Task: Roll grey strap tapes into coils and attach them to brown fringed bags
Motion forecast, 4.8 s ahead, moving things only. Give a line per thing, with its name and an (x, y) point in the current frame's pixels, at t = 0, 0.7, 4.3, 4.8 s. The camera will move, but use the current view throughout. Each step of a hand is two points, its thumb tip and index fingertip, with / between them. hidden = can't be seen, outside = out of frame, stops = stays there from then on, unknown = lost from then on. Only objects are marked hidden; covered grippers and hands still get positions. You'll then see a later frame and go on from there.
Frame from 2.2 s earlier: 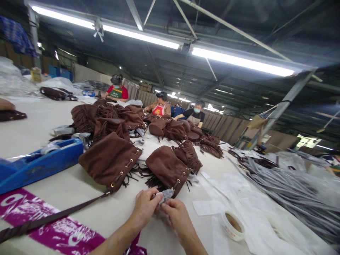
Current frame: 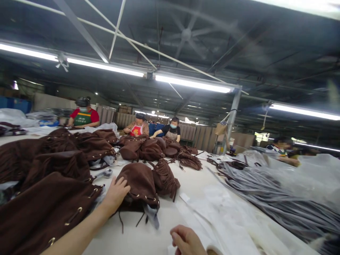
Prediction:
grey plastic-sleeved strap: (152, 216) (145, 217) outside hidden
brown fringed bag with gold eyelets: (137, 184) (134, 183) (130, 179) (125, 181)
left hand: (121, 190)/(130, 190) (124, 201)/(138, 192) (165, 208)/(160, 201) unknown
right hand: (172, 235)/(170, 239) (154, 223)/(148, 225) unknown

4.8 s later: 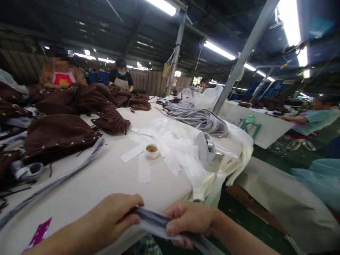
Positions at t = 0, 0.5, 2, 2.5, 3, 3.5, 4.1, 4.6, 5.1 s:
grey plastic-sleeved strap: (151, 221) (102, 182) (68, 169) (62, 172) (57, 175) (59, 172) (60, 171) (59, 172) (58, 173)
left hand: (142, 221)/(143, 222) (69, 177)/(77, 177) (117, 190)/(119, 194) unknown
right hand: (168, 235)/(168, 236) (142, 197)/(143, 201) (133, 166)/(138, 165) unknown

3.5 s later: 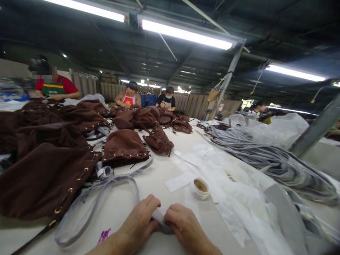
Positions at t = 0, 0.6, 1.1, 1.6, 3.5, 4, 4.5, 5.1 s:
grey plastic-sleeved strap: (122, 180) (124, 180) (124, 181) (122, 181) hidden hidden (124, 184) (120, 192)
left hand: (150, 224)/(159, 217) (159, 225)/(166, 236) (159, 230)/(169, 231) (155, 226)/(160, 230) unknown

